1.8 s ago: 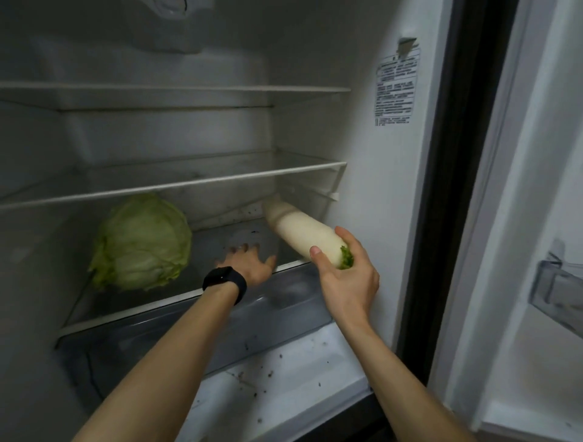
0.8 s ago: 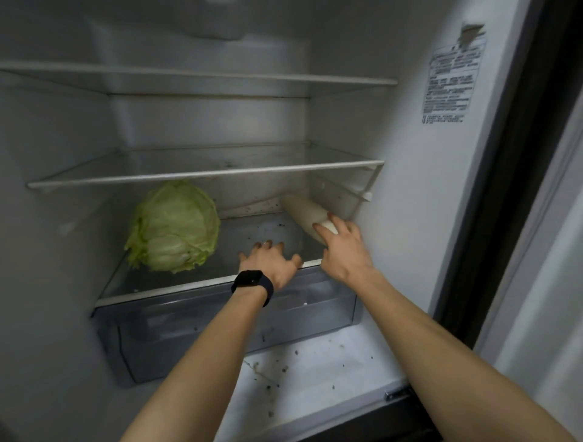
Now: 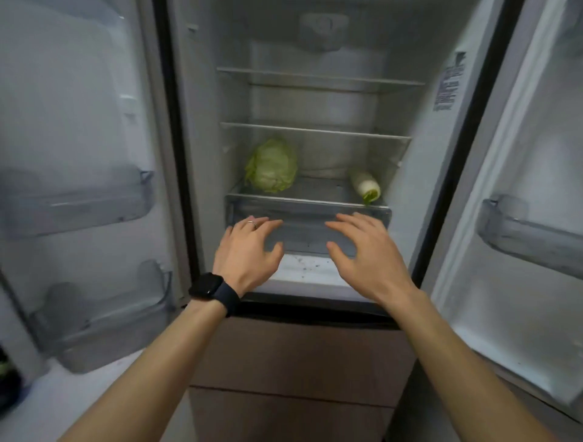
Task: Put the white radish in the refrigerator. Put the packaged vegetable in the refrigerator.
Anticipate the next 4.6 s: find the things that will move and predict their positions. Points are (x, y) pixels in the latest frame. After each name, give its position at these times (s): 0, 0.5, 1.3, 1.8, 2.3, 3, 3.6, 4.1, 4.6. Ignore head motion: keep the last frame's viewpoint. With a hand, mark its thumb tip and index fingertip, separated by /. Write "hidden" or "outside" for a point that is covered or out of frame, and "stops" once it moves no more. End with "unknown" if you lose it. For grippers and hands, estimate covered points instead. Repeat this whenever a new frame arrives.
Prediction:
left hand: (279, 245)/(279, 221) outside unknown
right hand: (331, 243)/(328, 223) outside unknown

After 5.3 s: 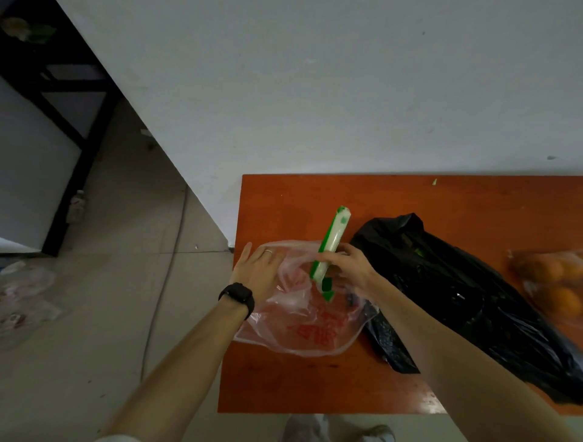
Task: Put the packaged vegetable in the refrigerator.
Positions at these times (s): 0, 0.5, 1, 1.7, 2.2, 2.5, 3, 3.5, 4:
green and white food packet: (330, 248) (407, 230) hidden hidden hidden hidden hidden hidden hidden
clear plastic bag with red print: (301, 305) (314, 274) stops
left hand: (276, 274)/(284, 249) (335, 228)/(339, 211) outside unknown
right hand: (314, 258)/(326, 250) (399, 264)/(425, 219) unknown

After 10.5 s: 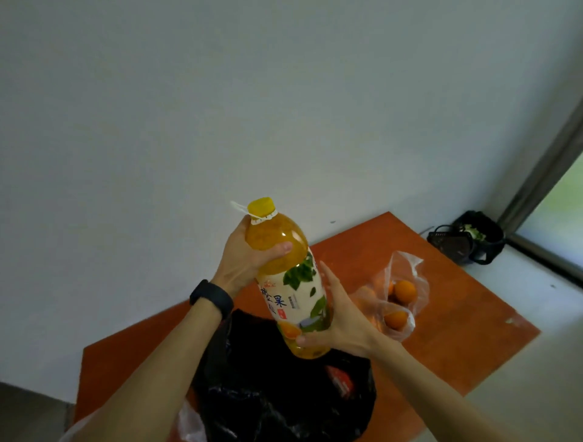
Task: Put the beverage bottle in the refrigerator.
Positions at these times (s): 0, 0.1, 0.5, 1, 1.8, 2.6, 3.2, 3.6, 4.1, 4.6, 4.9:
orange juice bottle: (290, 281) (300, 265) (397, 249) outside hidden hidden hidden hidden hidden hidden hidden
left hand: (289, 246)/(274, 220) (298, 225)/(284, 198) (428, 236)/(369, 189) outside unknown
right hand: (295, 341)/(319, 262) (301, 327)/(326, 256) (377, 311)/(430, 250) outside unknown

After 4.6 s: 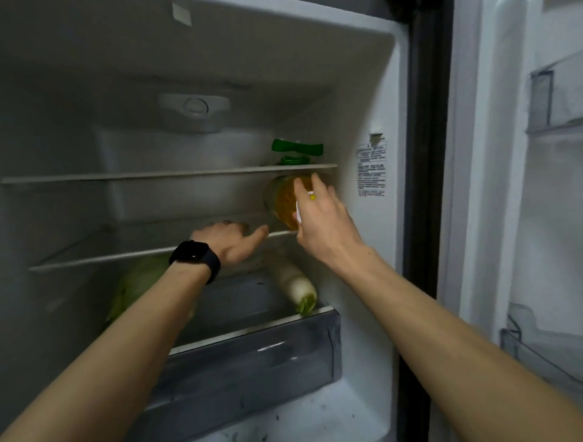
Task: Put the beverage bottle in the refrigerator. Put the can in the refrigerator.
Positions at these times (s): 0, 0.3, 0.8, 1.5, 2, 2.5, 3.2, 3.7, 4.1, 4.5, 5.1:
orange juice bottle: (290, 200) (283, 199) (277, 197) (283, 197) stops
left hand: (266, 226)/(247, 220) (263, 227)/(249, 226) (263, 228)/(245, 230) (254, 241)/(244, 226) outside unknown
right hand: (302, 227)/(299, 178) (274, 219)/(287, 187) (280, 216)/(278, 191) (304, 228)/(299, 211) outside unknown

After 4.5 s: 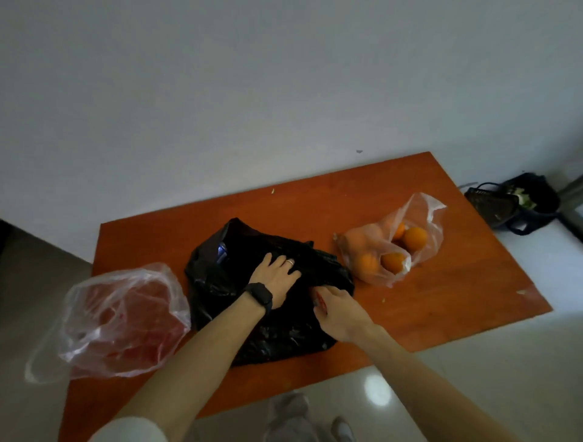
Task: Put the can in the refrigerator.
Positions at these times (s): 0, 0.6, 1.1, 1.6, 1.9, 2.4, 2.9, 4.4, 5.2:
black plastic bag: (269, 293) (262, 305) (261, 302) (260, 288) (260, 288) (260, 288) (260, 288) hidden hidden
red cola can: (320, 302) (320, 302) (320, 302) (312, 289) (307, 291) (320, 288) (438, 358) hidden hidden
red cola can: hidden hidden (295, 266) (299, 262) (307, 258) (295, 255) (380, 293) hidden hidden
left hand: (284, 289)/(298, 265) (296, 255)/(306, 244) (300, 246)/(301, 245) (312, 251)/(309, 244) (311, 275)/(313, 248) (294, 271)/(302, 242) (393, 320)/(401, 272) unknown
right hand: (314, 303)/(314, 284) (314, 304)/(329, 272) (328, 274)/(327, 278) (321, 282)/(329, 274) (305, 307)/(318, 281) (309, 303)/(327, 280) (408, 369)/(452, 337) unknown

